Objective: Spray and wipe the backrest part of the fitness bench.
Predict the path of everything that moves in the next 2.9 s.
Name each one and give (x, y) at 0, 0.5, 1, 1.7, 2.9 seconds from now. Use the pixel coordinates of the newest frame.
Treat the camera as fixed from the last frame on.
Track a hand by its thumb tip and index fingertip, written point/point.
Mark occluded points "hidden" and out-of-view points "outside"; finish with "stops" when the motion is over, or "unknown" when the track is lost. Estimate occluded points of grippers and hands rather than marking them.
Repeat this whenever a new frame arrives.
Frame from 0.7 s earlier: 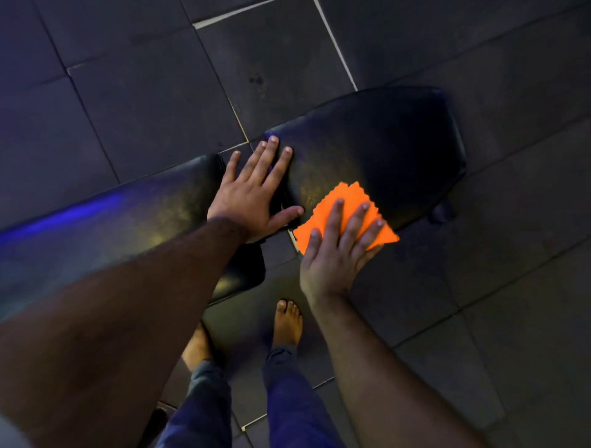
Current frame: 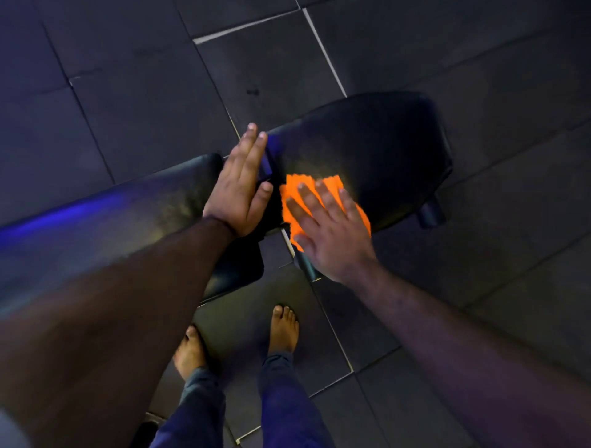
orange cleaning cloth: (321, 209) (304, 163) (296, 195) outside outside
left hand: (270, 174)/(255, 135) (235, 186)/(214, 147) (193, 232)/(179, 194) outside outside
right hand: (297, 235)/(295, 193) (270, 240)/(278, 147) (299, 233)/(287, 221) outside outside

